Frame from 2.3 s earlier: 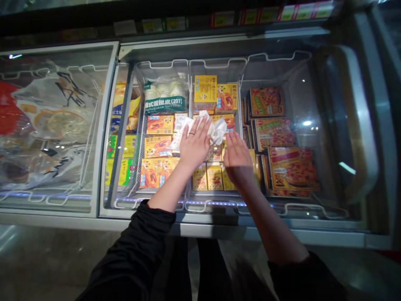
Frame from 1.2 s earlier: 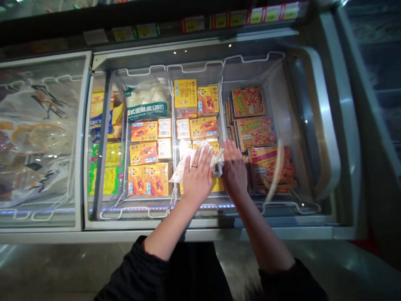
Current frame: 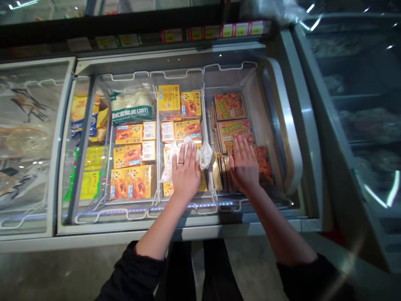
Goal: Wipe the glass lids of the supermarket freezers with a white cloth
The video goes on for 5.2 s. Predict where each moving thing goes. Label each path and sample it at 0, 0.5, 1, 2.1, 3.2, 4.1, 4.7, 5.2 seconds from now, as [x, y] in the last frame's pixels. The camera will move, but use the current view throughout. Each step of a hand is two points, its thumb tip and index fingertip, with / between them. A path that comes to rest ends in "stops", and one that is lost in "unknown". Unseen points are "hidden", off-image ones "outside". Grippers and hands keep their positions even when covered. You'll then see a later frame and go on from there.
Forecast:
white cloth: [186, 160] [202, 143] [233, 134] [248, 150] [256, 188] [251, 196] [267, 223] [256, 201]
left hand: [196, 164]/[198, 145] [208, 146]/[208, 129] [242, 138]/[245, 122] [271, 157]/[276, 144] [270, 201]/[272, 180] [266, 205]/[270, 189] [261, 232]/[262, 198] [224, 223]/[226, 199]
right hand: [232, 156]/[234, 139] [233, 156]/[234, 139] [274, 142]/[270, 121] [282, 142]/[276, 122] [290, 197]/[290, 177] [298, 195]/[294, 175] [271, 228]/[263, 208] [252, 222]/[243, 204]

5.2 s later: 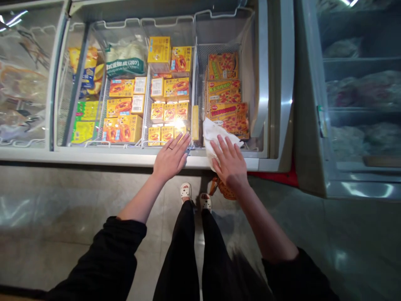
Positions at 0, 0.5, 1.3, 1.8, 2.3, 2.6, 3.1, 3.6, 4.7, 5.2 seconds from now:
white cloth: [219, 140] [203, 141] [175, 118] [146, 129] [153, 133] [141, 117] [120, 120] [112, 131] [94, 115] [79, 123]
left hand: [186, 154]/[193, 138] [178, 148]/[181, 130] [128, 139]/[130, 123] [122, 139]/[122, 123] [116, 141]/[109, 122] [116, 141]/[107, 120] [120, 140]/[113, 120] [76, 132]/[80, 118] [59, 132]/[64, 119] [54, 132]/[52, 116]
right hand: [213, 158]/[208, 144] [199, 156]/[192, 143] [171, 134]/[167, 120] [150, 144]/[142, 134] [150, 149]/[143, 139] [139, 132]/[133, 122] [118, 136]/[114, 127] [106, 145]/[106, 135] [92, 132]/[90, 121] [75, 137]/[76, 133]

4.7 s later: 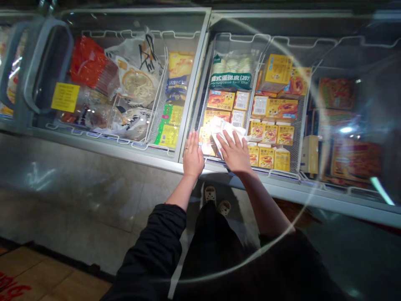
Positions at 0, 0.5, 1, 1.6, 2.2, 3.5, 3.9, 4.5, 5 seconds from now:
white cloth: [226, 134] [201, 137] [202, 146] [192, 159] [221, 169] [254, 174] [259, 178] [305, 188] [299, 184]
left hand: [198, 148]/[197, 133] [195, 147]/[194, 130] [167, 145]/[172, 128] [173, 147]/[181, 136] [197, 161]/[207, 151] [211, 164]/[218, 153] [216, 164]/[226, 153] [262, 167]/[264, 152] [260, 170]/[266, 154]
right hand: [221, 150]/[216, 137] [198, 150]/[192, 144] [197, 160]/[189, 149] [189, 167]/[186, 157] [214, 179]/[215, 166] [247, 187]/[246, 173] [254, 189]/[248, 175] [294, 197]/[289, 182] [293, 198]/[287, 184]

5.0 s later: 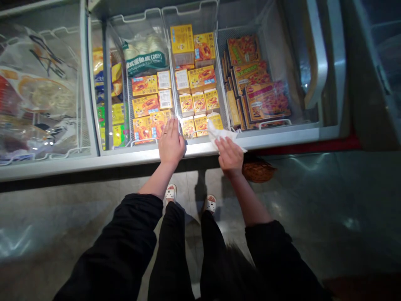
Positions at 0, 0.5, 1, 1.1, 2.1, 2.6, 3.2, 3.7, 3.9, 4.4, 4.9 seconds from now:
white cloth: [224, 136] [236, 135] [286, 128] [285, 126] [282, 127] [229, 135] [162, 145] [117, 151] [95, 155] [96, 141] [90, 133]
left hand: [180, 135]/[181, 119] [194, 139]/[198, 124] [245, 127]/[249, 111] [244, 127]/[248, 111] [246, 125]/[246, 110] [197, 129]/[195, 109] [121, 158]/[120, 141] [74, 156]/[69, 140] [61, 153]/[56, 138] [63, 154]/[61, 138] [64, 157]/[44, 134]
right hand: [223, 152]/[216, 141] [233, 149]/[223, 138] [281, 144]/[277, 128] [278, 145]/[273, 129] [274, 144]/[273, 129] [223, 150]/[219, 134] [160, 160]/[156, 147] [115, 167]/[111, 156] [98, 173]/[89, 161] [92, 157]/[90, 142] [82, 147]/[82, 130]

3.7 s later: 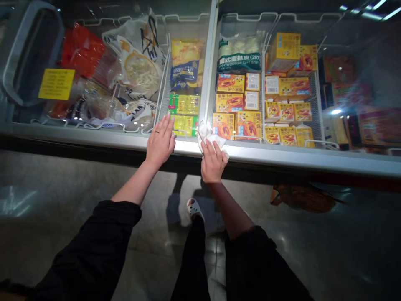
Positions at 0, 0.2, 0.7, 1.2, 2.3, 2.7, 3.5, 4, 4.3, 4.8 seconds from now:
white cloth: [211, 140] [191, 140] [198, 125] [197, 116] [198, 106] [200, 78] [200, 65] [205, 54] [202, 51] [206, 35]
left hand: [172, 135]/[173, 118] [159, 128]/[159, 112] [159, 131]/[161, 113] [158, 134]/[158, 106] [165, 112]/[170, 85] [174, 76]/[177, 62] [172, 83]/[180, 65] [169, 79]/[178, 55] [181, 50]/[189, 36] [184, 45]/[190, 33]
right hand: [205, 157]/[200, 144] [189, 159]/[182, 144] [189, 141]/[189, 124] [185, 128]/[188, 110] [184, 120]/[185, 103] [187, 86]/[194, 72] [188, 82]/[193, 57] [192, 63]/[199, 46] [188, 75]/[191, 40] [194, 46]/[200, 31]

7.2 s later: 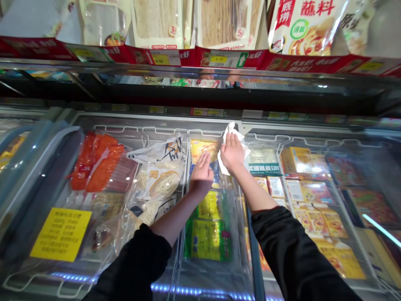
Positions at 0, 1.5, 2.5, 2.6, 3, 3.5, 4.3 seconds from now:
white cloth: [232, 147] [222, 141] [236, 193] [235, 185] [214, 192] [223, 171] [220, 185]
left hand: [204, 168]/[208, 154] [191, 166]/[197, 151] [192, 166]/[193, 152] [192, 165]/[193, 152] [192, 165]/[193, 152] [191, 166]/[193, 152] [188, 187]/[190, 171]
right hand: [223, 144]/[229, 134] [212, 139]/[215, 130] [222, 195]/[221, 175] [225, 184]/[229, 166] [202, 192]/[201, 173] [211, 170]/[218, 156] [208, 184]/[213, 168]

